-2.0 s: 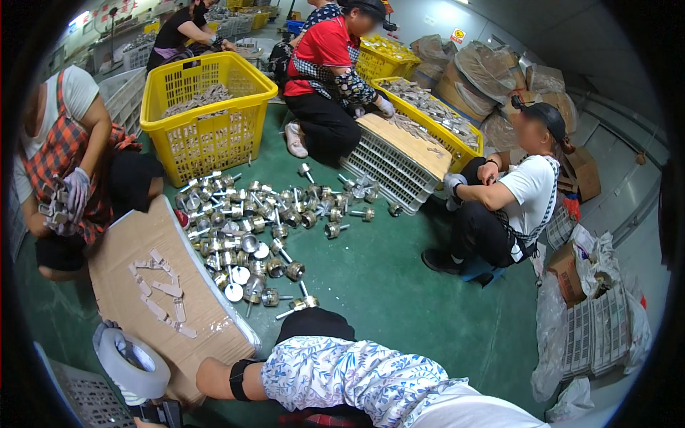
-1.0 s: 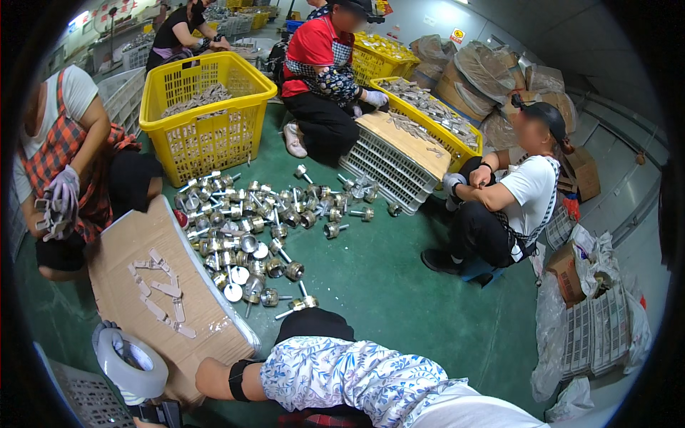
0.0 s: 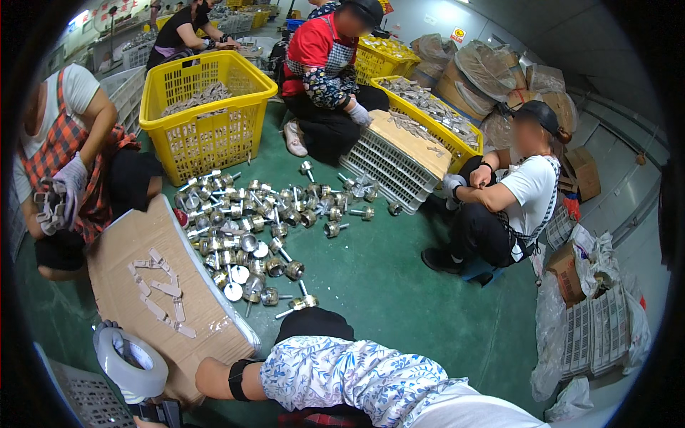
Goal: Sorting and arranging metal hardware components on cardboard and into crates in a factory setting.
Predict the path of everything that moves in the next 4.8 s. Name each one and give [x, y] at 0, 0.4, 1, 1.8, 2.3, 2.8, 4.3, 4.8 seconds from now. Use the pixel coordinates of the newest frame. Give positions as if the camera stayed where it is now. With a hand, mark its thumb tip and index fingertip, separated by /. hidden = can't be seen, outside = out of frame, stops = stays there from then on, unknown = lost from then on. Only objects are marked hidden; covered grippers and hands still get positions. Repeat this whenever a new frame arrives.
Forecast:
left hand: [113, 339]/[106, 326] [122, 340]/[117, 339] [115, 339]/[117, 338] [116, 337]/[115, 332] [118, 336]/[109, 329] unknown

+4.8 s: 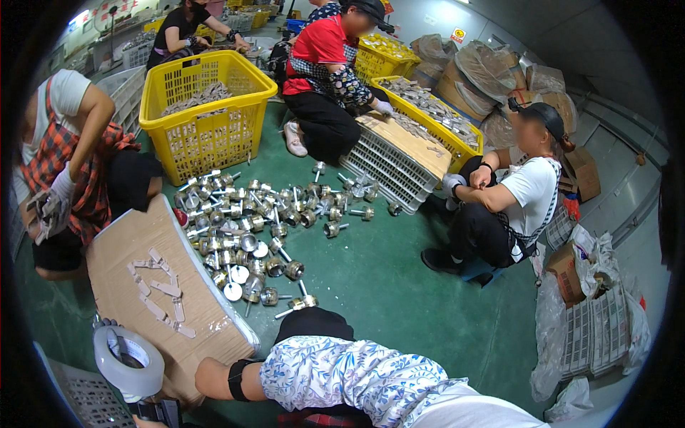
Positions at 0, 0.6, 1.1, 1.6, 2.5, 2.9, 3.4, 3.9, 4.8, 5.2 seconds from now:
roll of clear tape: [128, 361] [128, 360] [129, 360] [129, 361] [129, 360] [129, 360] [127, 360] [104, 381] outside outside
left hand: [107, 336]/[102, 322] [112, 334]/[104, 322] [114, 333]/[107, 329] [115, 333]/[111, 332] [114, 335]/[108, 330] [117, 334]/[108, 326] [109, 339]/[102, 327] [103, 365]/[97, 350] [184, 419]/[179, 417] [192, 422]/[187, 414]
right hand: [211, 386]/[213, 386] [210, 385]/[212, 385] [210, 385]/[212, 385] [210, 386]/[212, 386] [210, 386]/[213, 386] [210, 386]/[213, 385] [211, 385]/[213, 384] [210, 386]/[215, 384] [245, 370]/[244, 367] [237, 374]/[238, 369]

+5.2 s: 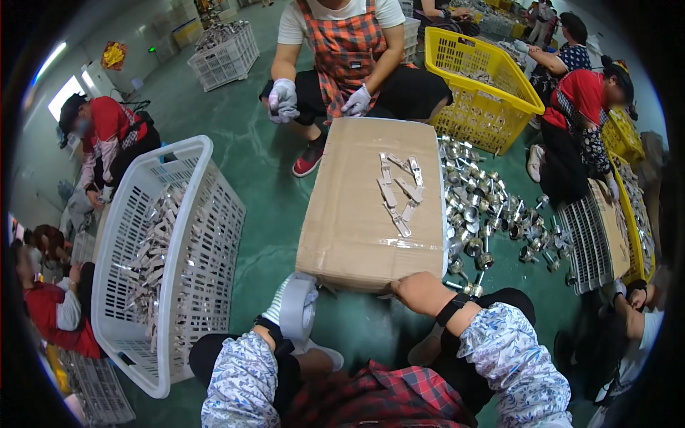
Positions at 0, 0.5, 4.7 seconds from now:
left hand: [311, 295]/[315, 286] [316, 308]/[321, 295] [316, 300]/[313, 288]

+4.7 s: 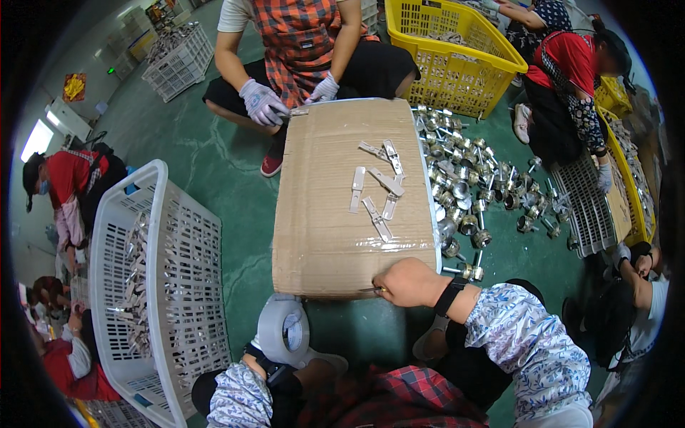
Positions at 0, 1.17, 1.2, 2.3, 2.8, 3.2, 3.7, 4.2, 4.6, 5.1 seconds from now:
left hand: [303, 319]/[298, 306] [312, 328]/[308, 310] [311, 330]/[307, 311] [315, 327]/[312, 316] [305, 322]/[302, 305] [301, 319]/[299, 305] [307, 315]/[307, 302] [306, 317]/[307, 303] stops

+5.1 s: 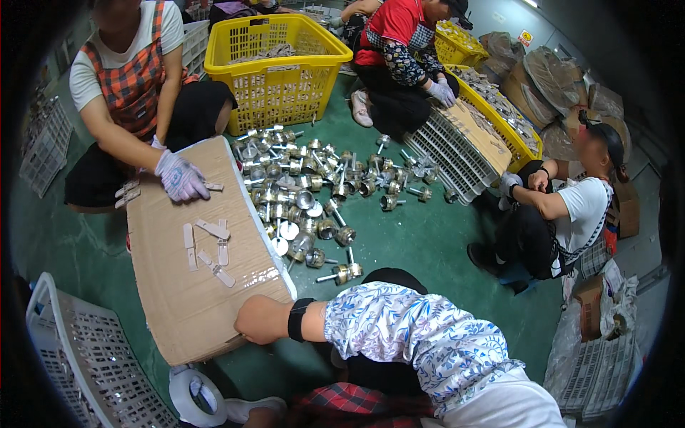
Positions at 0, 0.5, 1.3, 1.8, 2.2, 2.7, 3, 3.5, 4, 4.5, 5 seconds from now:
left hand: [200, 381]/[196, 369] [200, 382]/[197, 370] [209, 388]/[203, 377] [207, 381]/[200, 370] [203, 386]/[199, 376] [212, 392]/[201, 381] [214, 393]/[201, 384] [214, 392]/[203, 384] [215, 393]/[201, 382] [206, 383]/[195, 372] [222, 391]/[210, 372]

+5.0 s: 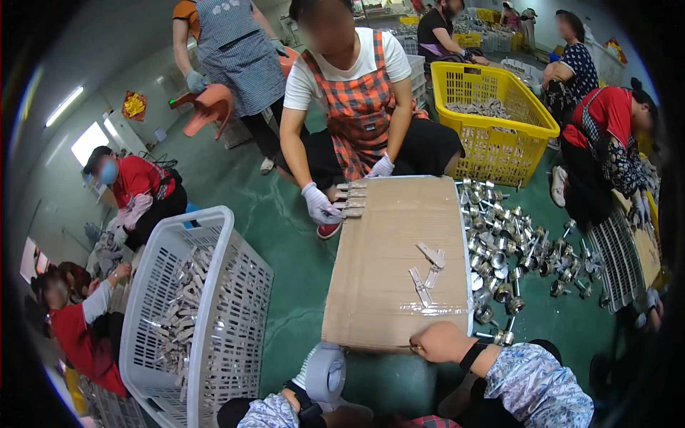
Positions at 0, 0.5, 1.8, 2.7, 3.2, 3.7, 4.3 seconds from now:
roll of clear tape: [325, 374] [325, 372] [340, 366] [340, 363] [341, 367] [331, 371] [336, 372]
left hand: [341, 377]/[346, 359] [345, 375]/[344, 359] [344, 341]/[349, 344] [339, 334]/[346, 337] [336, 337]/[347, 344] [338, 344]/[339, 346] [339, 344]/[347, 344]
right hand: [418, 348]/[422, 345] [417, 347]/[421, 344] [430, 343]/[435, 339] [422, 337]/[426, 337] [425, 343]/[430, 338] stops

